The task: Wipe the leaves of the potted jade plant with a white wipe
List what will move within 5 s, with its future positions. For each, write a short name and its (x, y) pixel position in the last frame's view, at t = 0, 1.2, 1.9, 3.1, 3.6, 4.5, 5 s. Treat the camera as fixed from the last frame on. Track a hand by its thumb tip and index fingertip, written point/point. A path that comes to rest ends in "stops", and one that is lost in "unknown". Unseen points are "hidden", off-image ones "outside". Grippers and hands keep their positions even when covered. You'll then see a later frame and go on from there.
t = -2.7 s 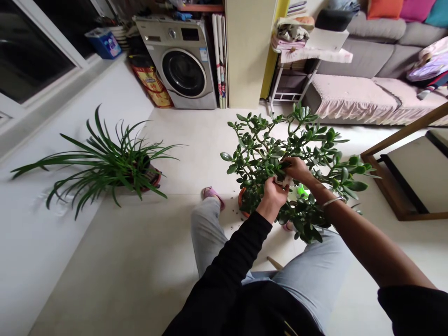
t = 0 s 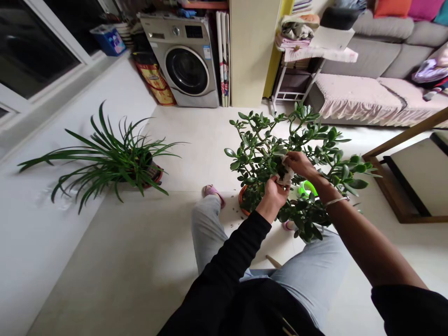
white wipe: (286, 174) (285, 175) (289, 170) (286, 176) (294, 179) (280, 163) (278, 165)
left hand: (277, 175)/(277, 172) (277, 174)/(278, 171) (279, 178)/(277, 176) (279, 178)/(279, 176) (287, 186)/(289, 181) (282, 179)/(281, 169) (282, 178)/(280, 167)
right hand: (281, 159)/(285, 164) (275, 162)/(279, 160) (292, 150)/(288, 156) (287, 149)/(290, 157) (306, 158)/(296, 166) (276, 144)/(274, 148) (277, 149)/(273, 148)

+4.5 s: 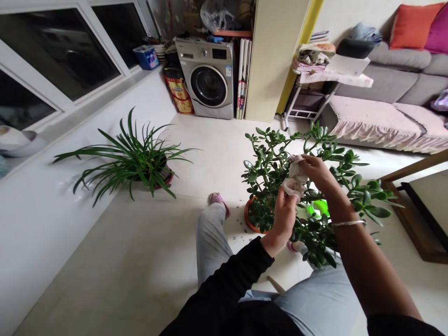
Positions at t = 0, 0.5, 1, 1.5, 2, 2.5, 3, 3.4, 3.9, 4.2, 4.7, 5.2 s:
white wipe: (295, 179) (293, 181) (292, 181) (296, 179) (288, 181) (285, 183) (288, 181) (302, 195) (423, 276) (442, 241) (375, 220) (374, 230)
left hand: (297, 196)/(297, 186) (298, 195)/(296, 184) (292, 193)/(289, 181) (291, 194)/(288, 180) (291, 194)/(288, 184) (289, 195)/(289, 184) (290, 196)/(289, 183) (297, 204)/(284, 185) (355, 237)/(330, 207) (371, 221)/(361, 221) (376, 214)/(366, 218) (397, 231)/(369, 227)
right hand: (293, 161)/(290, 164) (293, 166)/(288, 163) (300, 164)/(296, 166) (314, 162)/(306, 158) (291, 168)/(284, 161) (283, 167)/(282, 164) (295, 165)/(289, 161) (327, 181)/(312, 173) (407, 287)/(445, 261) (443, 253)/outside (372, 211)/(368, 198) (376, 217)/(371, 207)

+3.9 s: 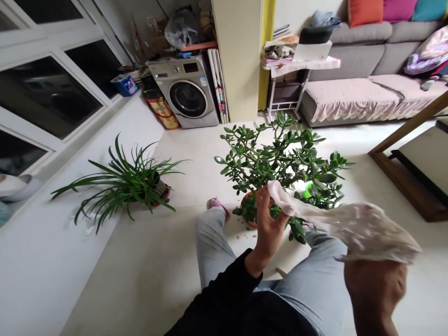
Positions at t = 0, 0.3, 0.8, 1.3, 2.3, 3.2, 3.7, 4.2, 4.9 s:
white wipe: (350, 227) (367, 194) (325, 190) (323, 198) (314, 198) (315, 195) (317, 197) (317, 203) (304, 193)
left hand: (291, 206)/(279, 186) (308, 190)/(310, 193) (323, 183)/(316, 189) (332, 194)/(319, 197) (301, 194)/(301, 184) (298, 192)/(301, 185) (296, 193)/(299, 184) (292, 190)/(290, 190) (290, 158)/(280, 148)
right hand: (347, 240)/(374, 211) (372, 204)/(384, 173) (321, 182)/(320, 172) (326, 186)/(323, 179) (323, 192)/(320, 189) (320, 195)/(318, 191) (327, 194)/(319, 185) (335, 194)/(333, 197) (333, 206)/(312, 195)

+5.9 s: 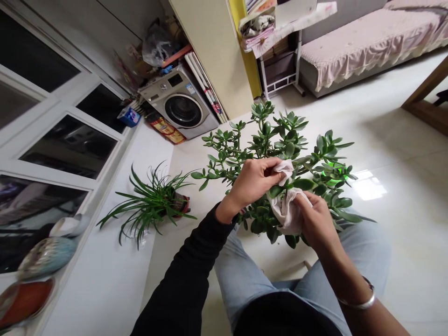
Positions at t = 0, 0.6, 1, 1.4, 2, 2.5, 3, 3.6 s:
white wipe: (288, 201) (285, 206) (306, 204) (296, 202) (292, 202) (292, 204) (280, 187) (299, 192)
left hand: (286, 175)/(287, 176) (259, 171)/(258, 170) (273, 182)/(271, 178) (288, 182)/(287, 179) (285, 180)/(281, 185) (275, 181)/(276, 186) (249, 162)/(242, 151) (276, 161)/(286, 158)
right hand: (288, 192)/(285, 202) (312, 212)/(306, 211) unknown

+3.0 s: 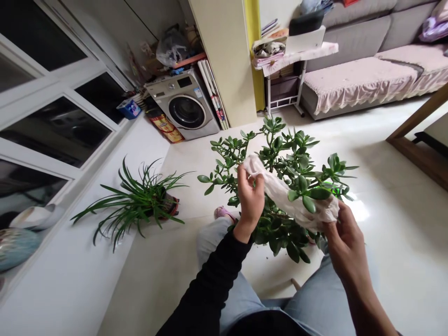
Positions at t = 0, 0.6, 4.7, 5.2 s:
white wipe: (290, 200) (306, 207) (238, 255) (249, 256)
left hand: (261, 171)/(256, 160) (286, 174)/(294, 172) (241, 251)/(238, 250) (250, 250)/(248, 251)

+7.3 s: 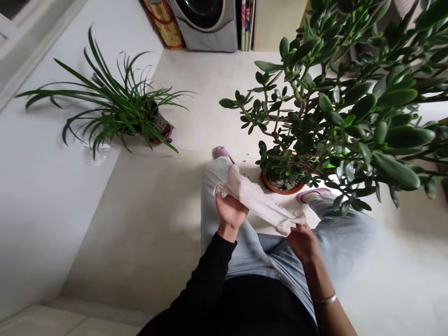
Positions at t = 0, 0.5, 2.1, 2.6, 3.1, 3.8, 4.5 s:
white wipe: (258, 200) (274, 204) (288, 184) (285, 177) (288, 177) (290, 176) (292, 178)
left hand: (221, 182)/(237, 174) (261, 190)/(269, 180) (276, 178)/(275, 176) (282, 183)/(282, 169) stops
right hand: (293, 225)/(291, 214) (286, 203)/(285, 201) unknown

